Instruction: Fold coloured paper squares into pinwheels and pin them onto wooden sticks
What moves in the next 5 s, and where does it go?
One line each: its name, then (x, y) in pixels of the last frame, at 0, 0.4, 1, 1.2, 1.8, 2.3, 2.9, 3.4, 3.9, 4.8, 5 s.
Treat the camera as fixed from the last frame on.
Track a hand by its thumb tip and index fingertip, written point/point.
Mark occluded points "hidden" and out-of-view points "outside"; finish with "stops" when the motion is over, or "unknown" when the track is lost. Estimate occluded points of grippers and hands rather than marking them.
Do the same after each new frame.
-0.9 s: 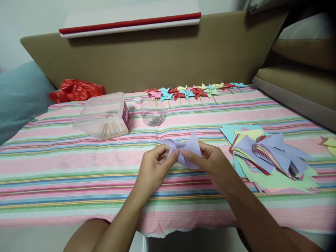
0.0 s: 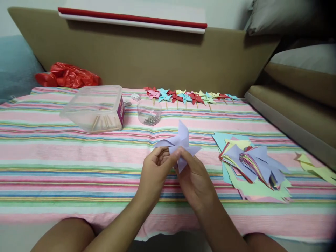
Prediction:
lavender paper pinwheel: (180, 146) (174, 148) (160, 144) (160, 144) (169, 146) (172, 146) (168, 146) (151, 136) (79, 120) (87, 119) (81, 120)
left hand: (180, 151)/(177, 151) (174, 148)/(172, 157) (161, 140)/(159, 149) (162, 141)/(160, 149) (170, 146)/(170, 155) (174, 148)/(173, 156) (168, 144)/(166, 155) (152, 136)/(149, 148) (73, 120)/(84, 127) (82, 120)/(91, 122) (76, 121)/(87, 122)
right hand: (180, 146)/(178, 144) (175, 150)/(173, 149) (167, 160)/(171, 148) (168, 158)/(166, 156) (176, 151)/(178, 153) (176, 151)/(180, 154) (172, 154)/(176, 153) (192, 145)/(192, 142) (153, 112)/(154, 115) (145, 116)/(147, 113) (154, 115)/(155, 117)

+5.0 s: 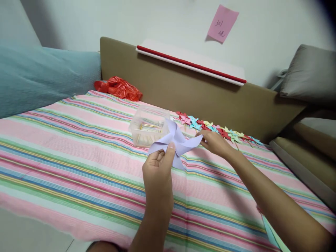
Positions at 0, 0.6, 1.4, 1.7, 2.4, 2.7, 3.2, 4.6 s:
lavender paper pinwheel: (174, 142) (198, 161) (226, 180) (238, 187) (242, 190) (242, 190) (245, 194) (288, 251)
left hand: (176, 144)/(174, 144) (202, 162)/(193, 159) (228, 184)/(222, 178) (241, 193)/(233, 191) (246, 198)/(241, 190) (245, 199)/(243, 192) (247, 201)/(245, 197) (261, 245)/(313, 247)
right hand: (199, 142)/(197, 144) (237, 195)/(226, 183) (256, 200)/(253, 197) (248, 202)/(247, 203) (248, 202)/(246, 202) (248, 202)/(244, 202) (250, 204)/(248, 203) (277, 236)/(298, 240)

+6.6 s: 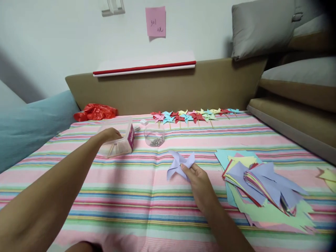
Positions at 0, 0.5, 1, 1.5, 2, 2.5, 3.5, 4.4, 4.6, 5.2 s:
lavender paper pinwheel: (180, 165) (182, 163) (183, 162) (185, 159) (184, 162) (185, 165) (185, 170) (175, 191) (175, 192) (200, 166)
wooden stick: hidden hidden hidden (146, 166) (159, 169) (164, 174) (167, 178) (170, 181) (171, 181) (153, 170)
right hand: (181, 163)/(180, 159) (183, 160)/(180, 156) (184, 160)/(180, 157) (187, 160)/(186, 159) (186, 162)/(185, 164) (185, 164)/(184, 165) (184, 174)/(181, 178) (182, 186)/(178, 187) (181, 186)/(176, 187) (196, 169)/(192, 166)

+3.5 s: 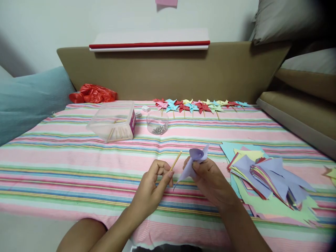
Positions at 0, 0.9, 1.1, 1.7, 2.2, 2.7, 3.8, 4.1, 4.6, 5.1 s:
lavender paper pinwheel: (194, 158) (184, 180) (184, 180) (212, 156) (194, 162) (170, 181) (176, 181) (175, 181) (179, 179) (186, 166)
wooden stick: (172, 166) (176, 169) (176, 169) (156, 157) (154, 159) (153, 163) (161, 172) (161, 176) (168, 179) (169, 167)
left hand: (171, 171)/(170, 173) (166, 179)/(173, 173) (168, 179)/(172, 174) (159, 159)/(163, 160) (158, 159)/(158, 159) (159, 162)/(160, 161) (166, 172)/(170, 170) (168, 177)/(174, 175) (168, 181)/(175, 179) (171, 167)/(172, 164)
right hand: (193, 162)/(189, 167) (191, 175)/(188, 175) (190, 175)/(185, 176) (207, 158)/(203, 154) (193, 163)/(188, 165) (183, 178)/(176, 179) (192, 176)/(179, 177) (190, 176)/(182, 175) (192, 173)/(184, 176) (192, 161)/(196, 146)

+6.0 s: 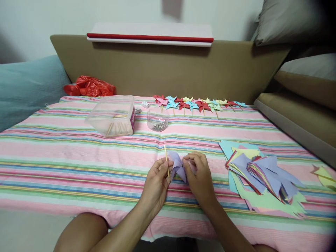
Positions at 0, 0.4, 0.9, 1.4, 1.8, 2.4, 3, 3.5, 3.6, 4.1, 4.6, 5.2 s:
lavender paper pinwheel: (178, 166) (176, 166) (175, 164) (180, 160) (185, 160) (189, 156) (191, 154) (189, 156) (189, 156) (189, 155) (190, 159) (187, 158)
wooden stick: (167, 162) (164, 162) (165, 161) (166, 158) (169, 157) (170, 157) (176, 162) (181, 166) (180, 166) (176, 163) (177, 170) (178, 165)
left hand: (171, 160)/(168, 161) (168, 161)/(166, 162) (170, 161)/(166, 162) (168, 159)/(167, 160) (171, 160)/(170, 160) (169, 161)/(171, 155) (176, 168)/(178, 163) (175, 173)/(182, 169) (175, 172)/(180, 169) (178, 168)/(174, 174) (179, 166)/(181, 177) (180, 171)/(176, 180)
right hand: (186, 159)/(184, 159) (185, 161)/(182, 165) (182, 166)/(177, 166) (180, 167)/(175, 162) (182, 164)/(180, 159) (190, 158)/(185, 161) (192, 157)/(188, 166) (190, 159)/(184, 168) (190, 159)/(184, 166) (189, 159)/(186, 159) (190, 164)/(186, 156) (188, 159)/(182, 166)

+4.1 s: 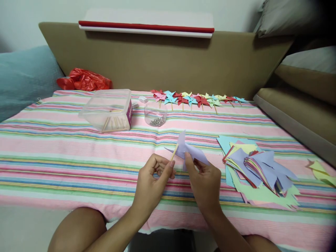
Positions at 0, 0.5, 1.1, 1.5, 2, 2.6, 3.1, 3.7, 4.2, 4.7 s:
lavender paper pinwheel: (186, 150) (187, 154) (184, 152) (180, 154) (180, 154) (180, 154) (183, 153) (182, 153) (187, 149) (185, 151)
wooden stick: (172, 158) (174, 164) (175, 160) (175, 161) (176, 162) (176, 162) (160, 153) (158, 155) (177, 159) (179, 164)
left hand: (174, 162)/(171, 168) (176, 160)/(177, 172) (177, 166)/(173, 174) (177, 166)/(174, 175) (177, 167)/(174, 177) (178, 166)/(175, 176) (160, 156)/(167, 162) (161, 156)/(163, 154) (173, 163)/(181, 165) (181, 169)/(183, 162)
right hand: (186, 154)/(183, 154) (187, 158)/(182, 151) (185, 154)/(179, 160) (181, 156)/(178, 167) (181, 157)/(176, 163) (180, 158)/(176, 167) (183, 154)/(183, 169) (182, 154)/(179, 167) (186, 152)/(182, 157) (185, 153)/(180, 160)

